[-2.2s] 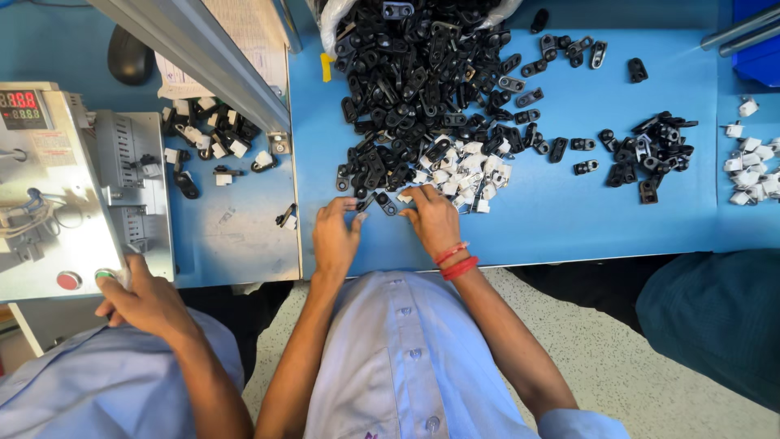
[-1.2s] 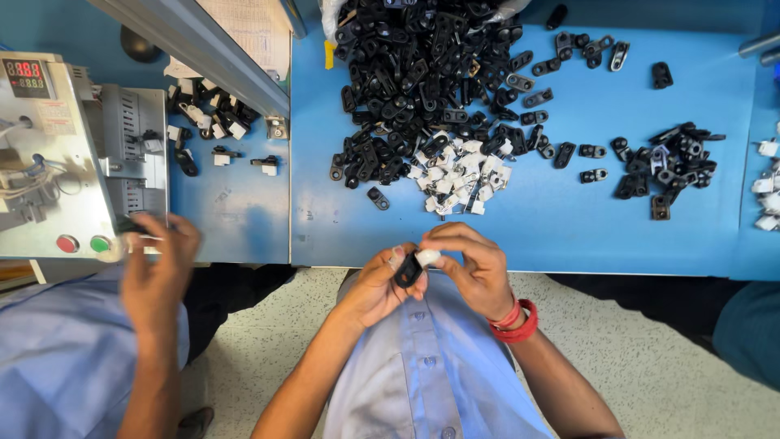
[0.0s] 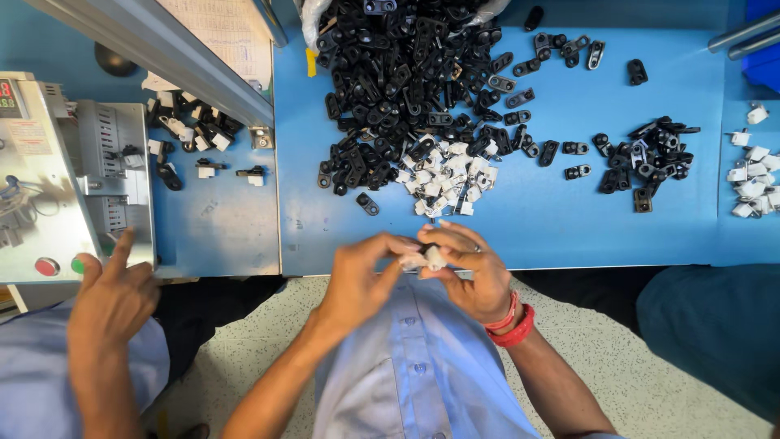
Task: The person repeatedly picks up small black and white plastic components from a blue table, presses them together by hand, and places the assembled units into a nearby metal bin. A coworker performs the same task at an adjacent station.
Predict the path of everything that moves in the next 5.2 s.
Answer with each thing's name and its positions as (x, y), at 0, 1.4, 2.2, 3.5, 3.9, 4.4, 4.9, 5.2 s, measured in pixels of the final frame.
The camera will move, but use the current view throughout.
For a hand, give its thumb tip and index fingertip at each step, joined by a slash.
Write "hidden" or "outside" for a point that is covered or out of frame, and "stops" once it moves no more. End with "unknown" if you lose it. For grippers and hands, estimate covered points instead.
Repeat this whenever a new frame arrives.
black plastic link: (425, 251) (433, 254) (422, 253) (252, 162) stops
white plastic block with pin: (435, 257) (440, 274) (437, 256) (241, 161) stops
black plastic link: (367, 204) (367, 204) (367, 204) (396, 228) (399, 222) (392, 236) (381, 278) (405, 253)
white plastic block with pin: hidden hidden hidden (409, 241) (421, 240) (406, 227) (389, 275) (414, 250)
left hand: (410, 262)/(412, 252) (403, 269)/(423, 248) (421, 266)/(422, 239) (392, 246)/(386, 222) (399, 233)/(394, 214) (382, 247)/(381, 225) (371, 260)/(391, 264) (399, 267)/(393, 253)
right hand: (421, 274)/(434, 250) (423, 289)/(442, 257) (438, 265)/(438, 242) (412, 248)/(406, 223) (425, 239)/(424, 219) (411, 232)/(407, 214) (398, 273)/(390, 269) (423, 254)/(415, 239)

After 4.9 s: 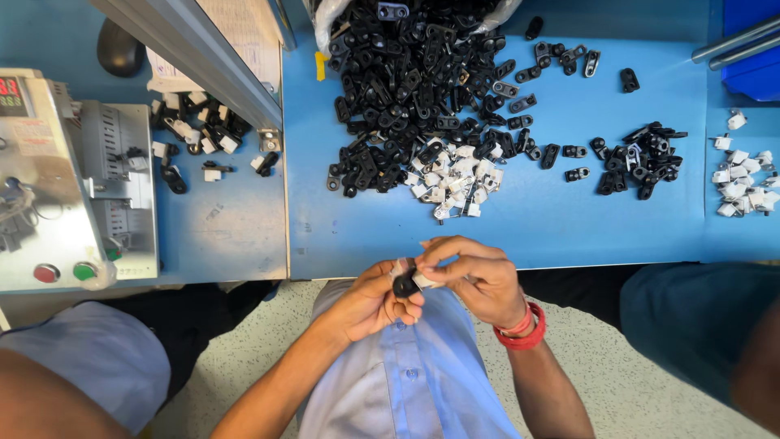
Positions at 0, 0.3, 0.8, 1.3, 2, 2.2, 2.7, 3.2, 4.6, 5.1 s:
black plastic link: (405, 283) (441, 259) (459, 258) (399, 235) (424, 258) (453, 264) (441, 241) (372, 225) (263, 185) (263, 185)
white plastic block with pin: (425, 279) (457, 256) (469, 267) (414, 244) (430, 275) (464, 284) (445, 264) (376, 244) (266, 177) (266, 177)
black plastic link: hidden hidden hidden hidden hidden hidden hidden hidden (401, 196) (410, 233)
white plastic block with pin: hidden hidden hidden hidden hidden hidden hidden hidden (438, 206) (422, 223)
left hand: (397, 264)/(415, 268) (427, 271)/(421, 258) (439, 263)/(445, 258) (398, 249)/(404, 242) (415, 247)/(410, 252) (433, 236)/(431, 250) (427, 261)/(431, 235) (371, 216)/(375, 226) (391, 208)/(391, 193) (400, 242)/(396, 201)
right hand: (434, 278)/(427, 273) (454, 259)/(447, 244) (451, 271)/(463, 254) (413, 253)/(431, 235) (424, 291)/(433, 263) (443, 294)/(454, 267) (427, 279)/(448, 250) (385, 257)/(394, 235) (446, 215)/(444, 202) (422, 230)/(425, 210)

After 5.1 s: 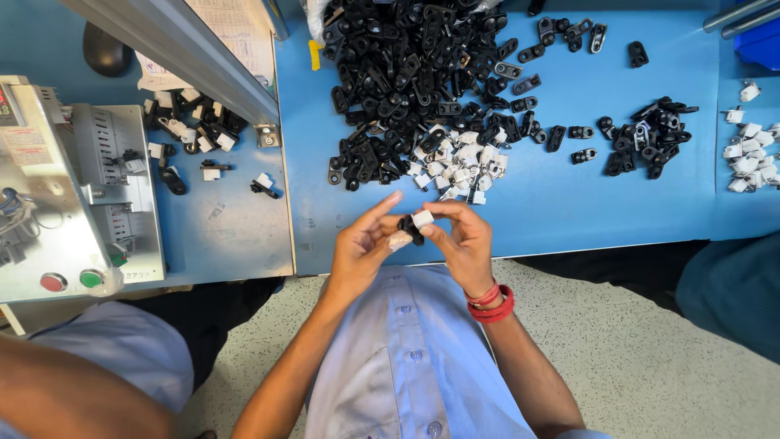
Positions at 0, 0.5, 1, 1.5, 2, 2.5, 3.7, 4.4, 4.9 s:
black plastic link: (411, 229) (415, 263) (411, 245) (407, 233) (433, 219) (427, 246) (455, 254) (421, 253) (351, 254)
white plastic block with pin: (423, 219) (415, 252) (418, 252) (425, 244) (453, 229) (441, 265) (456, 275) (436, 251) (364, 253)
left hand: (401, 239)/(396, 197) (405, 256)/(398, 246) (410, 249)/(418, 251) (405, 241)/(411, 240) (418, 240)/(418, 237) (418, 256)/(420, 245) (413, 242)/(417, 246) (391, 242)/(398, 239) (372, 264)/(377, 238)
right hand: (423, 226)/(426, 206) (424, 254)/(415, 240) (412, 264)/(431, 241) (418, 248)/(430, 230) (440, 237)/(468, 227) (427, 282)/(439, 249) (418, 286)/(434, 255) (428, 257)/(421, 223) (446, 207)/(447, 188)

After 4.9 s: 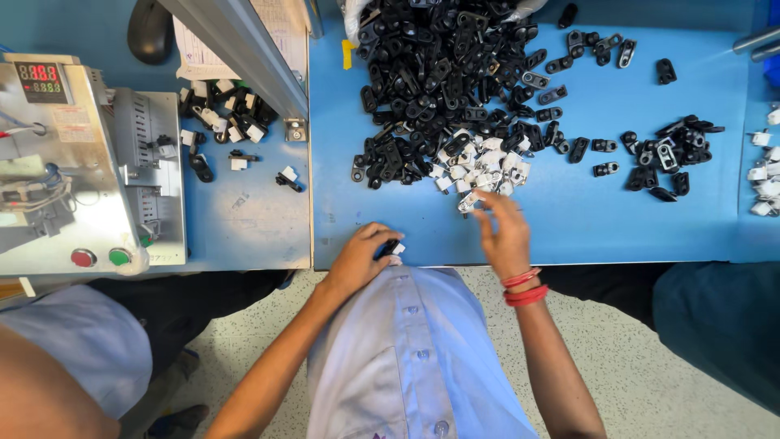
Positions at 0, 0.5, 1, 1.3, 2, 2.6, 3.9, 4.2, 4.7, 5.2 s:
black plastic link: (386, 249) (340, 211) (283, 164) (283, 164) (283, 164) (283, 164) hidden hidden hidden hidden
white plastic block with pin: (399, 249) (350, 213) (291, 169) (291, 169) (291, 169) (291, 169) hidden hidden hidden hidden
black plastic link: hidden hidden (432, 224) (461, 257) (488, 254) (512, 260) (498, 257) (514, 261) (473, 238) (289, 161)
white plastic block with pin: hidden (502, 194) (491, 236) (491, 241) (502, 257) (522, 266) (507, 282) (523, 284) (487, 241) (294, 154)
left hand: (395, 261)/(402, 236) (291, 178)/(281, 153) (397, 228)/(391, 224) (416, 245)/(422, 232) (447, 266)/(440, 243) (439, 271)/(452, 256) (456, 262)/(465, 248) (475, 276)/(483, 253) (439, 249)/(446, 223) (298, 184)/(286, 152)
right hand: (474, 210)/(476, 191) (485, 191)/(496, 178) (455, 238)/(457, 222) (454, 242)/(455, 224) (465, 256)/(470, 234) (474, 267)/(506, 259) (469, 297)/(486, 264) (479, 303)/(498, 265) (460, 252)/(457, 230) (462, 170)/(472, 158)

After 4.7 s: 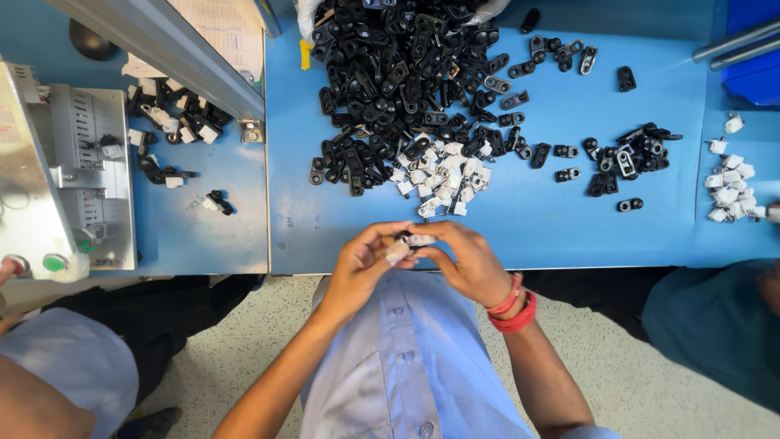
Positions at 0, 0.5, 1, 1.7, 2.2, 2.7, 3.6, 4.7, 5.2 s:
black plastic link: (406, 238) (223, 163) stops
white plastic block with pin: (420, 240) (228, 156) (231, 165) stops
black plastic link: (317, 172) (317, 172) (310, 177) (358, 281) (380, 243) (400, 247) (372, 218) (402, 245) (362, 244)
white plastic block with pin: hidden hidden (426, 203) (383, 279) (395, 244) (410, 254) (393, 235) (408, 267) (381, 246)
left hand: (400, 250)/(406, 223) (259, 188)/(244, 155) (312, 190)/(309, 172) (359, 255)/(378, 263) (377, 258)/(377, 246) (393, 252)/(397, 251) (375, 222)/(379, 213) (391, 262)/(406, 233) (360, 246)/(367, 230)
right hand: (420, 253)/(416, 230) (426, 171)/(435, 158) (422, 208)/(427, 193) (393, 276)/(380, 269) (399, 252)/(397, 228) (395, 266)/(421, 250) (380, 245)/(404, 234) (383, 289)/(415, 251) (395, 268)/(401, 224)

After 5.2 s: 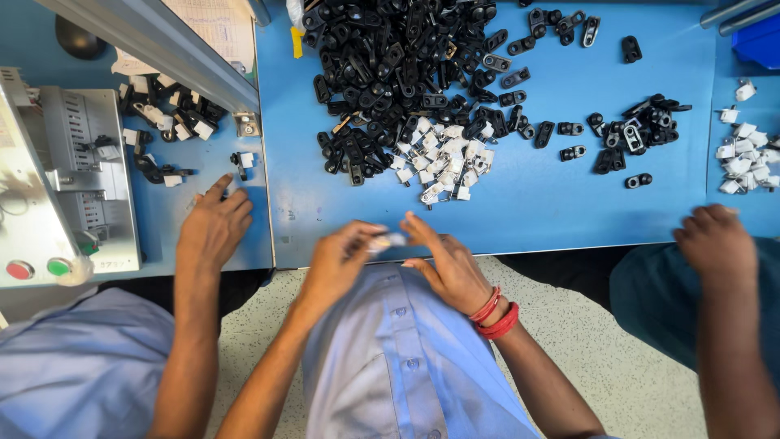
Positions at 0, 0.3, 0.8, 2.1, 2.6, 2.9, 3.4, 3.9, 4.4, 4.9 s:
black plastic link: (375, 240) (254, 170) (257, 175) stops
white plastic block with pin: (392, 240) (265, 161) hidden hidden hidden hidden hidden hidden hidden hidden
black plastic link: hidden hidden (357, 183) (390, 263) (405, 241) (412, 254) (419, 233) (416, 244) (421, 239) (413, 236)
white plastic block with pin: hidden (441, 192) (429, 201) (390, 252) (409, 257) (423, 249) (431, 244) (424, 259) (432, 256) (421, 256)
left hand: (372, 241)/(378, 225) (266, 185)/(253, 164) (368, 193)/(353, 180) (370, 260)/(369, 252) (389, 255)/(398, 237) (389, 255)/(399, 247) (405, 232)/(413, 231) (411, 233)/(414, 233) (404, 223)/(415, 233) (404, 257)/(408, 233)
right hand: (408, 263)/(413, 218) (446, 199)/(456, 185) (426, 208)/(437, 192) (400, 255)/(395, 243) (404, 272)/(420, 247) (412, 258)/(439, 243) (431, 243)/(439, 234) (416, 276)/(424, 246) (423, 267)/(428, 243) (407, 276)/(422, 244)

